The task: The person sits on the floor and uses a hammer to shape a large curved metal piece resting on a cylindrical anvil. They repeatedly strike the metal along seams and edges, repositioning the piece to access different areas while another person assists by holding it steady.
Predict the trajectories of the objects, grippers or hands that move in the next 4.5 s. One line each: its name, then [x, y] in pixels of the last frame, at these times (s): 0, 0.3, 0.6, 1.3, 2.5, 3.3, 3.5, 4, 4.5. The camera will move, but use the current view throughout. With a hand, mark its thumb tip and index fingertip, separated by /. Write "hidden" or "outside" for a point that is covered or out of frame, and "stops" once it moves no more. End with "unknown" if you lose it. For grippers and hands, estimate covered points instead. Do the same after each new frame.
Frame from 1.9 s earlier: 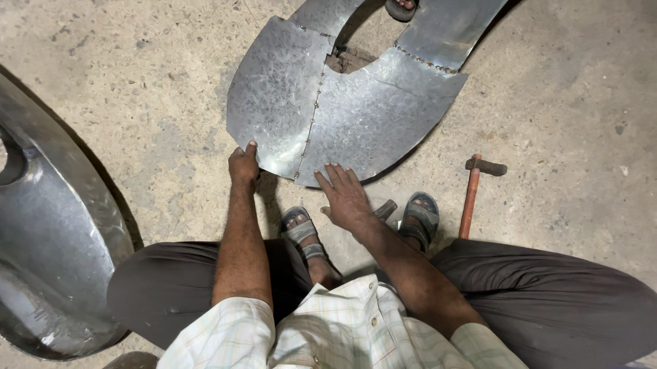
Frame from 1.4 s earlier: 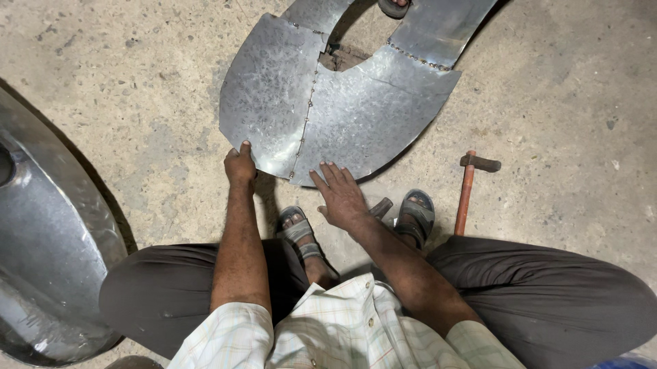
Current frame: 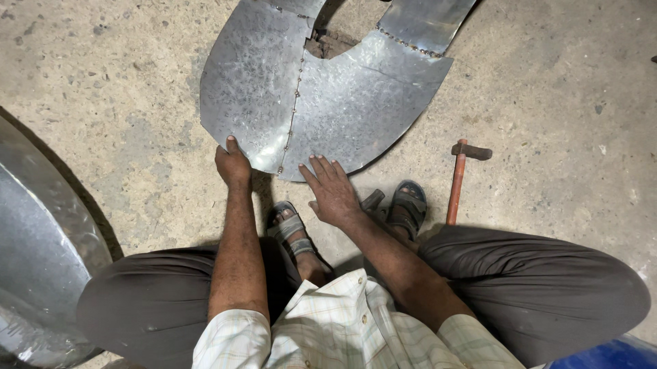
large curved welded metal sheet with oval hole: [334, 80] [333, 80] [333, 79] [310, 61] [316, 78] [321, 57] [323, 53] [322, 49] [327, 53]
heavy steel hammer with dark handle: [374, 201] [374, 201] [374, 201] [374, 201] [364, 210] [300, 87] [286, 77] outside outside
left hand: [230, 135]/[233, 140] [227, 134]/[216, 137] [223, 123]/[224, 125] [143, 44]/[151, 49] [200, 119]/[191, 123] [208, 115]/[198, 125] [207, 116]/[198, 126] [203, 115]/[194, 122] [208, 115]/[200, 123]
right hand: [311, 204]/[304, 164] [309, 195]/[315, 160] [392, 136]/[398, 129] [376, 78]/[381, 86] [376, 220]/[382, 218] [317, 107]/[336, 117] [303, 95]/[316, 106] [365, 25]/[324, 15] outside

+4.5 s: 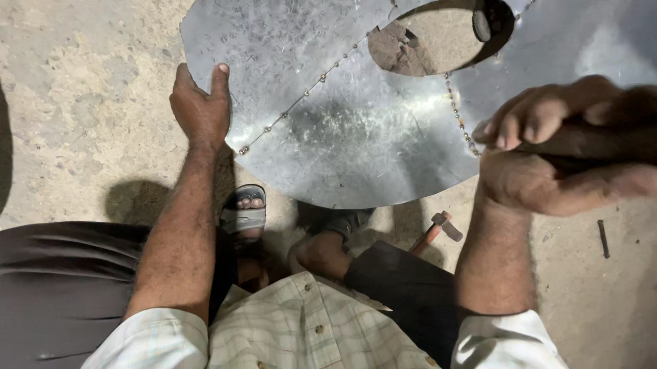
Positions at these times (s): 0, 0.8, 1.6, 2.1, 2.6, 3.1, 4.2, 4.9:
large curved welded metal sheet with oval hole: [400, 92] [413, 89] [403, 87] [381, 88] [375, 87] [373, 88] [375, 85] [380, 84]
heavy steel hammer with dark handle: [616, 144] [399, 105] [367, 69] [346, 85] [597, 135] [627, 99] [376, 78] [360, 54]
left hand: [225, 66]/[208, 67] [216, 59]/[201, 62] [195, 51]/[178, 56] [164, 46]/[156, 35] [164, 39]/[149, 39] [169, 41]/[151, 43] [169, 43]/[157, 44] [181, 41]/[166, 42]
right hand: [600, 177]/[546, 116] [393, 106]/[403, 85] [374, 110]/[371, 110] [358, 107]/[364, 105] [566, 157]/[504, 103] [544, 141]/[502, 101] [363, 91]/[374, 87] [368, 95]/[375, 101]

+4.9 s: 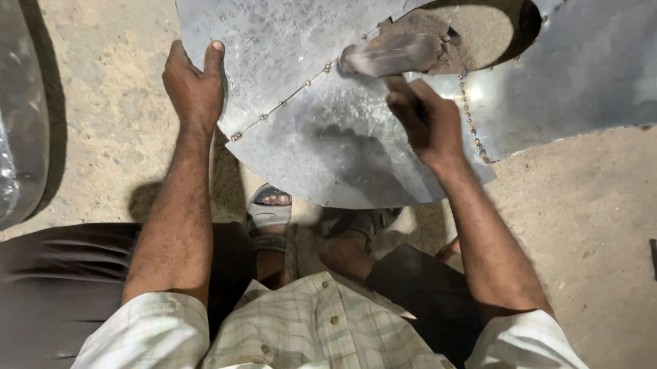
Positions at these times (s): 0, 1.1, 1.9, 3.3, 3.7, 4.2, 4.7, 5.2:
large curved welded metal sheet with oval hole: [409, 88] [406, 92] [394, 104] [409, 100] [419, 115] [454, 125] [455, 125] [476, 147]
heavy steel hammer with dark handle: [390, 58] [471, 265] [429, 315] [460, 314] stops
left hand: [217, 45]/[204, 45] [214, 61]/[215, 71] [277, 135]/[279, 139] [231, 28]/[215, 16] [238, 73]/[221, 60] [293, 102]/[272, 86] [301, 100]/[281, 83] [333, 130]/[283, 95]
right hand: [396, 99]/[403, 105] [474, 276]/[484, 267] [391, 271]/[399, 257] [413, 184]/[428, 171] [439, 212]/[455, 188] [481, 216]/[508, 194] [454, 207]/[469, 196] [490, 230]/[515, 218]

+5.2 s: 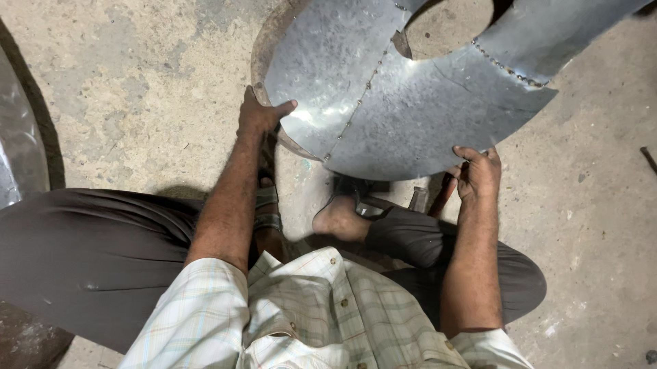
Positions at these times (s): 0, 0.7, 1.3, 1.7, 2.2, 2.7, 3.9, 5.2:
large curved welded metal sheet with oval hole: [421, 80] [428, 72] [425, 74] [433, 68] [423, 67] [421, 67] [430, 65] [417, 63]
left hand: [295, 104]/[246, 89] [296, 92]/[241, 89] [292, 99]/[242, 92] [295, 93]/[242, 86] [295, 90]/[243, 82] [297, 91]/[243, 84] [293, 82]/[242, 81] [286, 82]/[245, 69]
right hand: [458, 151]/[480, 138] [457, 144]/[479, 122] [440, 184]/[439, 184] [578, 155]/[588, 146] [257, 242]/[239, 238] [462, 163]/[510, 152] [396, 160]/[412, 149] [388, 158]/[402, 149]

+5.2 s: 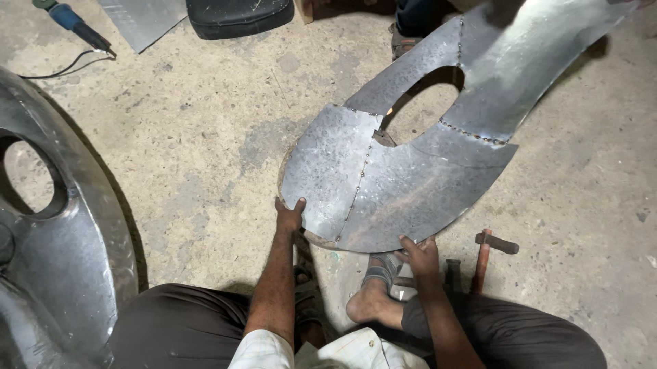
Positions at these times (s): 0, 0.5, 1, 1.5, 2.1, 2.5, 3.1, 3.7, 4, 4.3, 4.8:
large curved welded metal sheet with oval hole: [403, 158] [403, 159] [396, 160] [395, 160] [394, 163] [397, 156] [398, 151] [383, 149] [373, 148] stops
left hand: [306, 196]/[275, 194] [320, 215]/[283, 219] [321, 220]/[286, 224] [322, 224]/[287, 225] [321, 224]/[286, 226] [321, 220]/[287, 218] [325, 216]/[287, 217] [330, 221]/[288, 221] [327, 229]/[294, 228] stops
right hand: [403, 238]/[415, 227] [428, 228]/[441, 223] [429, 225]/[440, 207] [391, 252]/[396, 247] [466, 234]/[420, 215] [391, 245]/[415, 230] [398, 238]/[420, 220] [403, 229]/[424, 209] [418, 218]/[432, 197] [418, 210]/[432, 188] [396, 229]/[406, 217]

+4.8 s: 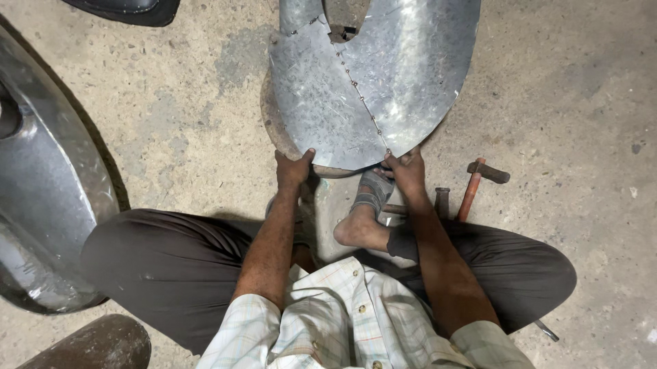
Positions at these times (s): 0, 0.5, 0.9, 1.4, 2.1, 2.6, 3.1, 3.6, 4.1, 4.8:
large curved welded metal sheet with oval hole: [366, 55] [358, 57] [355, 53] [357, 48] [355, 45] [355, 46] [353, 40] [344, 36] [340, 44] [346, 52]
heavy steel hammer with dark handle: [440, 205] [440, 205] [440, 205] [440, 205] [428, 197] [427, 200] [406, 199] [331, 179] [333, 152] [289, 75]
left hand: [312, 151]/[276, 149] [314, 150]/[272, 153] [311, 148]/[271, 153] [315, 148]/[274, 154] [325, 146]/[275, 154] [324, 145]/[275, 153] [325, 141]/[276, 149] [327, 142]/[276, 151] [262, 69]/[243, 87] [272, 81]/[262, 97]
right hand: [388, 154]/[400, 141] [388, 144]/[400, 127] [408, 147]/[414, 146] [453, 199]/[472, 199] [413, 200]/[414, 207] [427, 195]/[424, 197] [428, 197]/[426, 196] [364, 204]/[368, 191] [353, 216]/[363, 196] [342, 155]/[354, 137]

